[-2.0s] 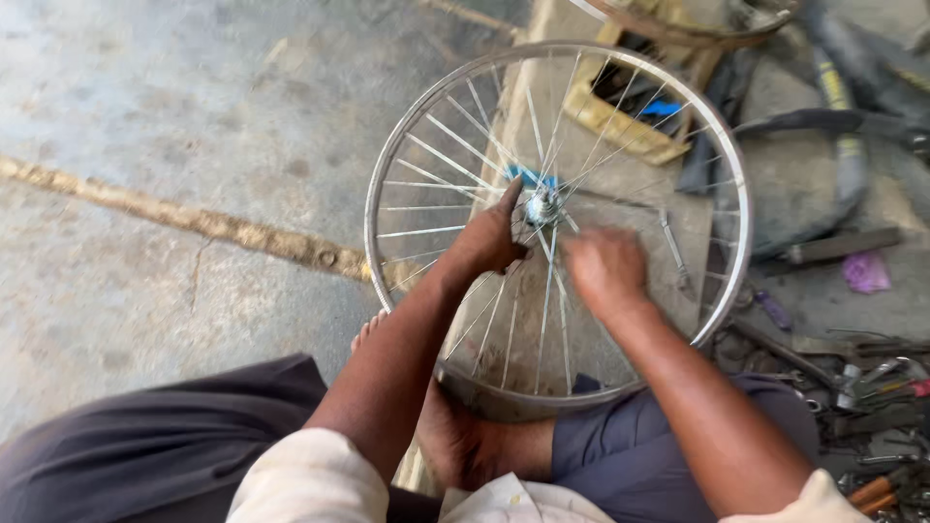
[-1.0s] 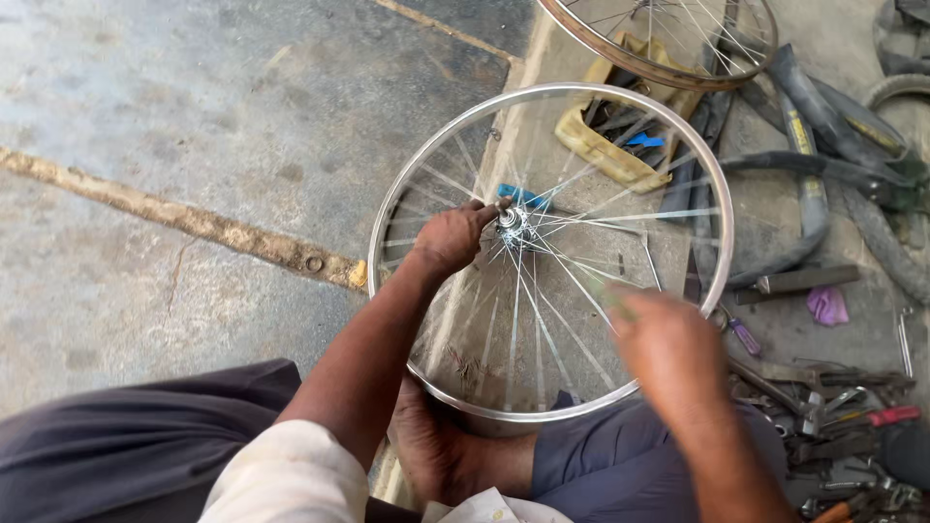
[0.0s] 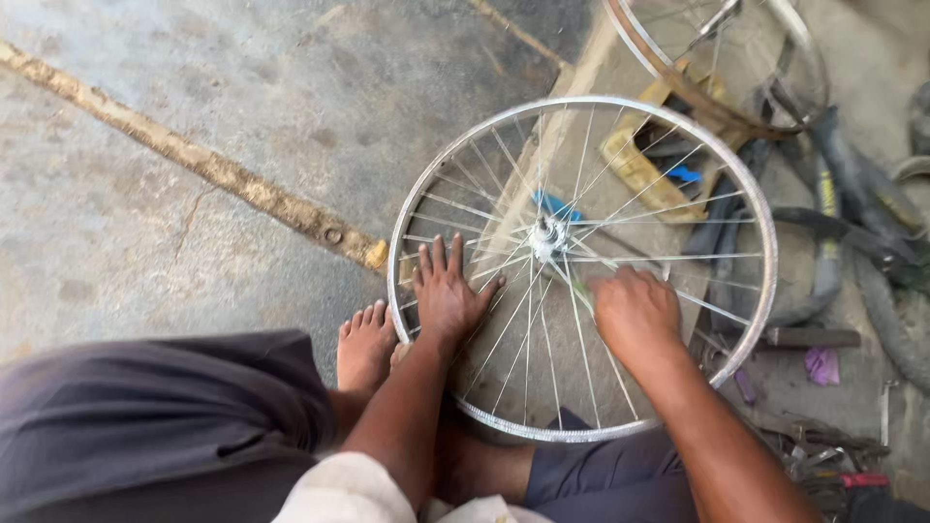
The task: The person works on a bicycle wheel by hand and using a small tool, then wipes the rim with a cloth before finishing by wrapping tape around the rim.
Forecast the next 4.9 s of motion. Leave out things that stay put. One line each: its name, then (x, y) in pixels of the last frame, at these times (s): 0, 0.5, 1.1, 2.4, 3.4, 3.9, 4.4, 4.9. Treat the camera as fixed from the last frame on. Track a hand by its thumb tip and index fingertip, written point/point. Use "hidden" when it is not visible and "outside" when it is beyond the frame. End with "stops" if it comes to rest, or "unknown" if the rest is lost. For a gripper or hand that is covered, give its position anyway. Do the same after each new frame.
silver spoked bicycle wheel: (573, 257) (566, 256) (562, 259) (558, 261) (555, 262) (556, 259) (555, 263) (555, 266)
small green-handled brush: (578, 291) (578, 274) (565, 256) (563, 277) (646, 287) (568, 260) (566, 258) (577, 268)
left hand: (503, 279)/(453, 233) (493, 279)/(452, 234) (487, 280)/(449, 233) (483, 281)/(449, 234) (521, 276)/(491, 223) (497, 280)/(507, 215) stops
right hand: (600, 298)/(591, 292) (599, 295)/(591, 291) (589, 293)/(587, 293) (586, 299)/(577, 292) (662, 307)/(664, 284) (589, 277)/(589, 282) stops

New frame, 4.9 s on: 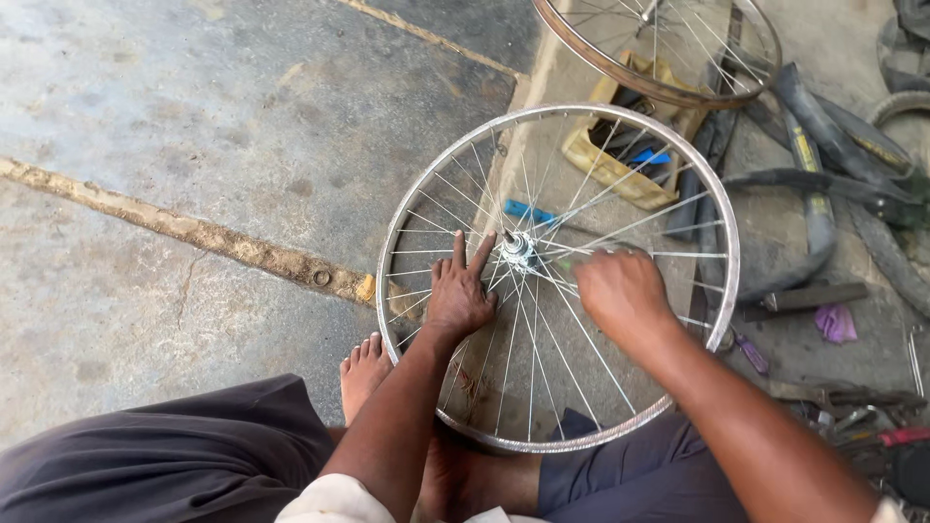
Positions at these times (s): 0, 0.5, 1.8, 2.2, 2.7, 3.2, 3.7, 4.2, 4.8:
small green-handled brush: (565, 267) (556, 265) (566, 265) (544, 268) (564, 274) (550, 278) (588, 274) (528, 281) (534, 291)
right hand: (577, 278)/(579, 281) (586, 278)/(581, 272) (583, 285)/(579, 281) (578, 276)/(563, 272) (588, 284)/(578, 283) (580, 285)/(570, 283) (628, 306)/(621, 298) (540, 313)/(539, 293) (541, 321)/(545, 319)

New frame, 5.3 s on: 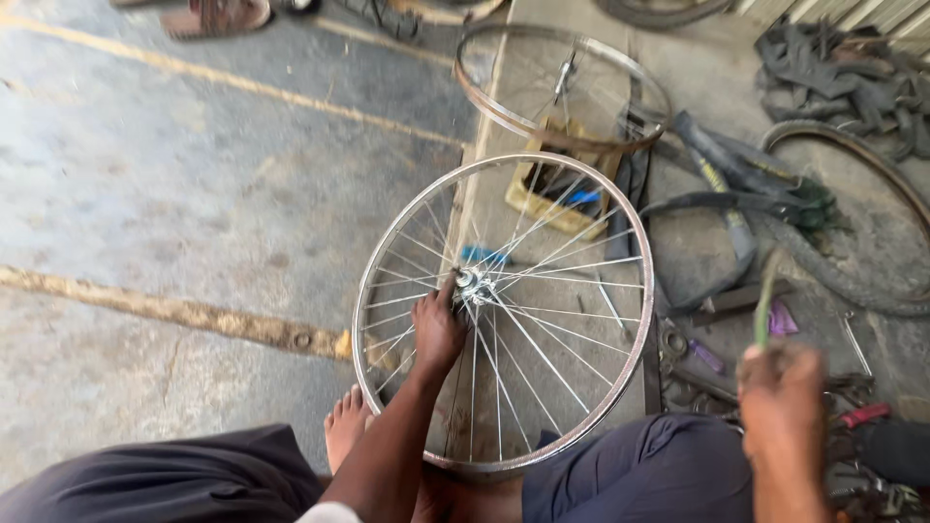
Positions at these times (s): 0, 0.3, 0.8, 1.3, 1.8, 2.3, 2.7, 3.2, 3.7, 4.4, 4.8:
silver spoked bicycle wheel: (496, 302) (507, 215) (443, 243) (503, 288) (482, 288) (486, 286) (492, 284) (499, 286) (501, 294) stops
small green-handled brush: (763, 314) (643, 292) (542, 247) (534, 277) (500, 278) (495, 287) (534, 289) (494, 285) (497, 285) (498, 298) (493, 283)
left hand: (463, 309)/(452, 267) (460, 233)/(436, 207) (483, 254)/(497, 256) (249, 235)/(278, 230) (395, 273)/(378, 260) (434, 287)/(424, 270) (452, 285)/(428, 266) (447, 270)/(452, 285) (447, 268)/(445, 293) stops
right hand: (753, 340)/(756, 347) (621, 314)/(614, 312) (529, 261)/(523, 266) (522, 292)/(531, 298) (495, 292)/(504, 297) (492, 303)/(499, 301) (545, 311)/(546, 287) (513, 310)/(504, 292) (518, 308)/(513, 302) (517, 320)/(514, 311) (510, 322)/(506, 313)

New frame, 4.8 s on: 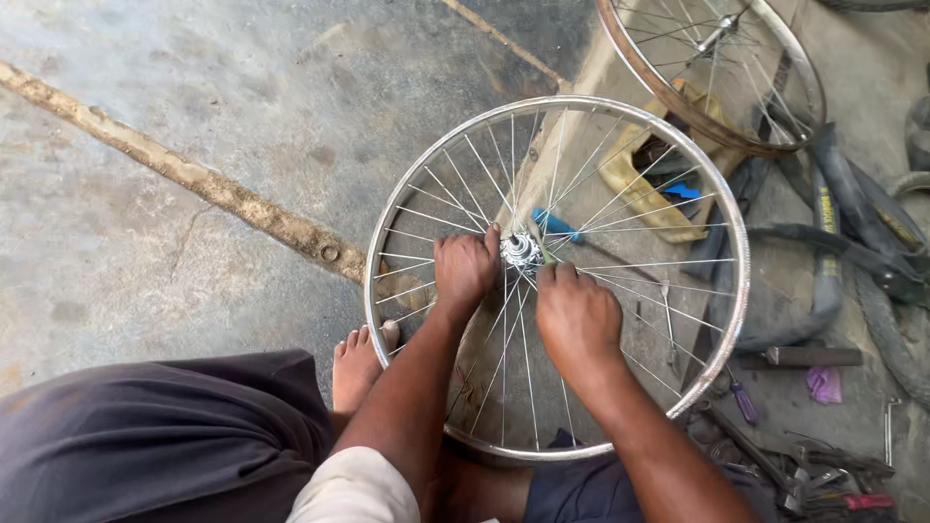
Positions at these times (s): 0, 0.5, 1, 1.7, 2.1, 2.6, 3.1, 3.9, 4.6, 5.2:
silver spoked bicycle wheel: (546, 270) (545, 268) (542, 268) (540, 274) (509, 269) (494, 251) (528, 273) (542, 269) (547, 269) (549, 265)
small green-handled brush: (548, 259) (543, 280) (549, 267) (541, 277) (518, 271) (497, 266) (533, 261) (546, 268) (547, 260) (547, 252)
left hand: (500, 229)/(485, 248) (491, 234)/(481, 257) (497, 239)/(499, 214) (499, 240)/(490, 232) (471, 256)/(461, 229) (473, 226)/(474, 201) (492, 239)/(489, 228) (503, 245)/(486, 246) (514, 250)/(503, 213) (534, 259)/(506, 216)
right hand: (553, 306)/(551, 294) (553, 307)/(555, 291) (555, 300)/(552, 281) (549, 306)/(549, 286) (515, 318)/(518, 307) (490, 280)/(506, 275) (536, 302)/(534, 295) (547, 304)/(548, 292) stops

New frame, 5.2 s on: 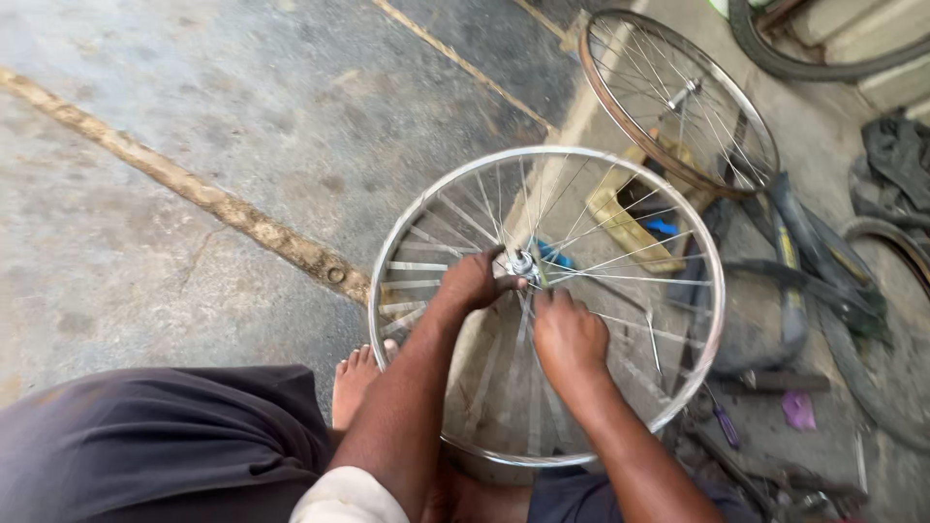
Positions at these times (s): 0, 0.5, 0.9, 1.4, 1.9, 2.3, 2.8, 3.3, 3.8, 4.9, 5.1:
small green-handled brush: (541, 279) (541, 293) (544, 277) (544, 297) (544, 285) (542, 296) (547, 278) (554, 292) (551, 286) (551, 294) (555, 297)
left hand: (528, 287)/(500, 247) (525, 288)/(497, 272) (524, 290)/(492, 267) (530, 283)/(507, 280) (519, 294)/(502, 234) (530, 296)/(502, 243) (532, 287)/(497, 259) (533, 289)/(501, 260) (536, 289)/(501, 259) (525, 304)/(503, 251) (531, 303)/(509, 249)
right hand: (547, 326)/(545, 319) (552, 319)/(550, 312) (549, 318)/(548, 311) (550, 321)/(549, 315) (548, 326)/(547, 313) (545, 330)/(547, 316) (556, 318)/(553, 314) (568, 313)/(562, 309) (573, 313)/(568, 311) (565, 313)/(561, 313) (574, 316)/(568, 310)

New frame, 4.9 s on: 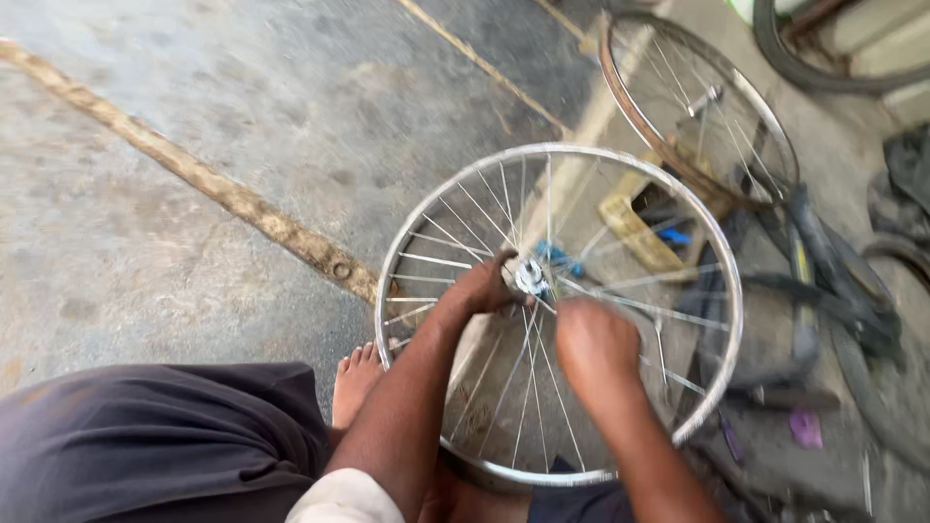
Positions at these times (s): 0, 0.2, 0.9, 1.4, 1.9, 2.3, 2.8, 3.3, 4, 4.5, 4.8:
small green-handled brush: (558, 299) (562, 302) (553, 299) (559, 289) (554, 327) (554, 313) (593, 328) (563, 303) (552, 308) stops
left hand: (531, 307)/(510, 253) (537, 307)/(517, 251) (545, 302)/(505, 257) (531, 295)/(513, 284) (514, 296)/(517, 278) (509, 296)/(506, 270) (503, 285)/(511, 280) (495, 276)/(504, 278) (491, 275)/(498, 268) stops
right hand: (571, 320)/(567, 319) (580, 323)/(575, 317) (569, 332)/(565, 321) (564, 328)/(562, 322) (566, 352)/(559, 335) (569, 339)/(567, 330) (616, 359)/(608, 340) (583, 324)/(580, 329) (568, 323)/(568, 324) (573, 323)/(563, 309) (580, 327)/(566, 312)

